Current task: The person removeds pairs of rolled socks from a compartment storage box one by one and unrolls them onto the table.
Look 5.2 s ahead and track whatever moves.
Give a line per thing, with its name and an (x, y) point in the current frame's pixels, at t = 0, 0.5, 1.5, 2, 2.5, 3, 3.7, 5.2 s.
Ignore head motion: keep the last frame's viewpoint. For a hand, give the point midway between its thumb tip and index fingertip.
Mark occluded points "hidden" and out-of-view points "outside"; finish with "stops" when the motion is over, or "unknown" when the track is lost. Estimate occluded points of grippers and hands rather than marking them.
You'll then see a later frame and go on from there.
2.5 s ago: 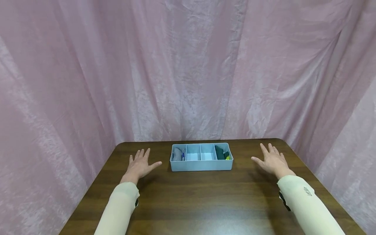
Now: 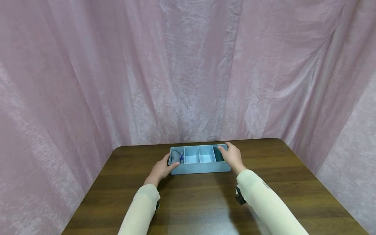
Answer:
pair of dark green socks with yellow marks: (219, 155) (219, 155) (218, 151) (218, 151) (217, 151) (217, 151) (218, 147) (219, 145)
right hand: (221, 144) (219, 147) (217, 155) (218, 156) (218, 157) (218, 157) (220, 151) (220, 144)

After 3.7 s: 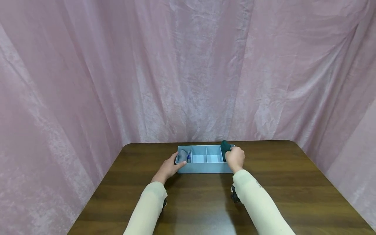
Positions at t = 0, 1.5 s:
left hand: (180, 156) (219, 148)

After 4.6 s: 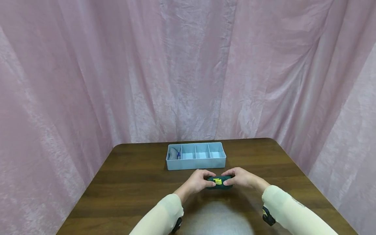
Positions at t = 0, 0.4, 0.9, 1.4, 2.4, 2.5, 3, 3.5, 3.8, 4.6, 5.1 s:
pair of dark green socks with yellow marks: (219, 182) (222, 190) (223, 197) (223, 198) (223, 202) stops
left hand: (214, 180) (218, 190) (217, 196) (212, 194) (210, 198) (210, 198) (211, 200) (213, 203) (213, 205) (213, 210) (213, 209)
right hand: (220, 179) (222, 188) (223, 196) (224, 197) (223, 193) (224, 193) (223, 191) (223, 188) (222, 191) (220, 190) (220, 184)

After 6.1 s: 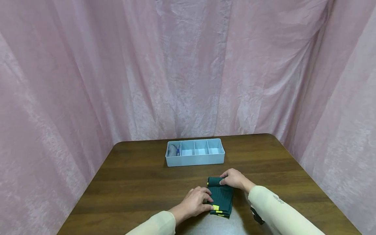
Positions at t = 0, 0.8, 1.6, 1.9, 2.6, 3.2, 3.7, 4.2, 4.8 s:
left hand: (212, 205) (211, 205) (211, 207) (211, 207) (210, 207) (209, 209) (213, 207) (209, 205) (201, 196)
right hand: (218, 181) (218, 174) (218, 177) (219, 172) (218, 172) (221, 165) (220, 173) (226, 175) (235, 181)

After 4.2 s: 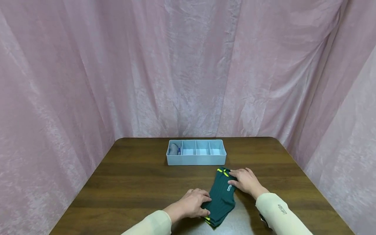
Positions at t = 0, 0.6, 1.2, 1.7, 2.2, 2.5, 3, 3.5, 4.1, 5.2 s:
left hand: (209, 206) (200, 196) (200, 190) (202, 198) (200, 196) (199, 194) (197, 187) (195, 181) (203, 183) (205, 186)
right hand: (227, 177) (236, 183) (239, 183) (234, 186) (235, 188) (236, 190) (238, 194) (237, 196) (233, 191) (233, 200)

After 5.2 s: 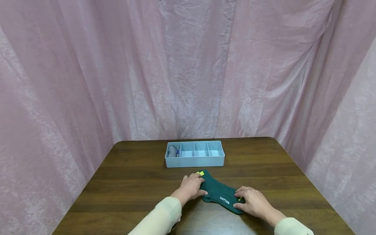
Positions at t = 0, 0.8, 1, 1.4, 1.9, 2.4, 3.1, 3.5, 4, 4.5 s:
left hand: (204, 187) (205, 184) (208, 183) (209, 191) (212, 190) (207, 186) (204, 186) stops
right hand: (231, 201) (227, 208) (224, 200) (222, 206) (222, 208) (222, 202) (229, 182) (227, 186) (227, 188) (231, 187)

